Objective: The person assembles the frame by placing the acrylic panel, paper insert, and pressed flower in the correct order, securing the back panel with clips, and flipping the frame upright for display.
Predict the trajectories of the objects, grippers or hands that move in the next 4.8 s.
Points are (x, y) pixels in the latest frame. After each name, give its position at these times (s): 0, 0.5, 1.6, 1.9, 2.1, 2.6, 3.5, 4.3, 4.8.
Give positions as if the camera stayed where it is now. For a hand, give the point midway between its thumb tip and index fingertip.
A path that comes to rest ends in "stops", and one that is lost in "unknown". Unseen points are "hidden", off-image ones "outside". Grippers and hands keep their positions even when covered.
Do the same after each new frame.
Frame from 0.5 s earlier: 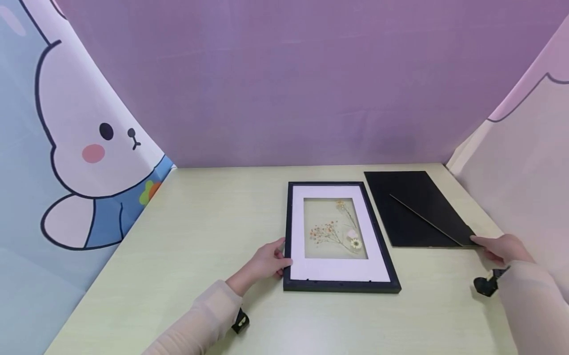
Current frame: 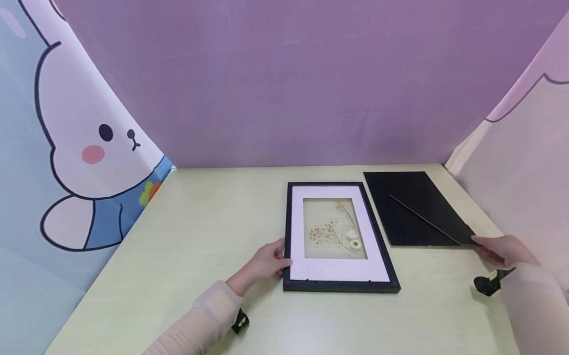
black back panel with stand: hidden (417, 204) (427, 198) (428, 194) (422, 194) (398, 195) (354, 217) (341, 230) (338, 229)

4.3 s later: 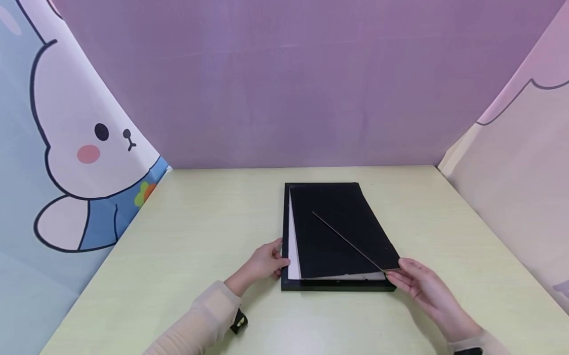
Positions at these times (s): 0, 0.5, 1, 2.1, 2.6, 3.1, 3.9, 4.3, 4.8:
right hand: (398, 265) (392, 266) (387, 267) (381, 261) (378, 264) stops

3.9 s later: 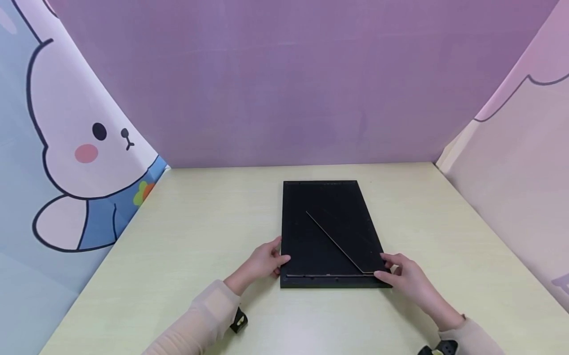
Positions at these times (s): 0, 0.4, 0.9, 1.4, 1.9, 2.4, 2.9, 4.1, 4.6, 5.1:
left hand: (284, 247) (283, 247) (283, 248) (285, 251) (288, 251) (292, 254) stops

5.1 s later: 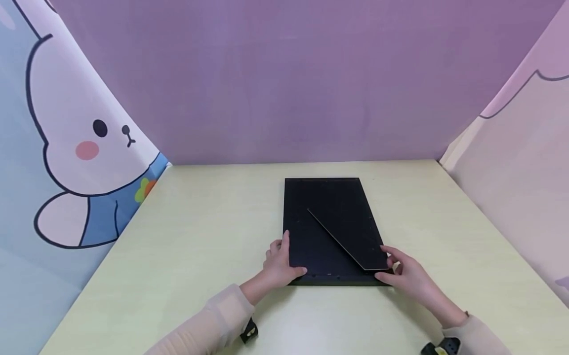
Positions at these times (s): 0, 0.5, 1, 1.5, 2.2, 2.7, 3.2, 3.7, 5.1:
left hand: (295, 249) (294, 249) (294, 250) (295, 249) (297, 248) (296, 248) (292, 246) (282, 230) (284, 211)
right hand: (376, 261) (375, 261) (375, 256) (376, 253) (375, 252) (374, 255) (374, 256) (376, 257) (365, 196)

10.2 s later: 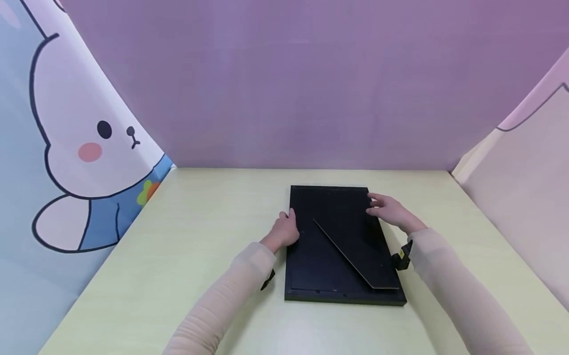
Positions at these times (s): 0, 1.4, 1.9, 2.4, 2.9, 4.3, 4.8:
right hand: (366, 202) (354, 192) stops

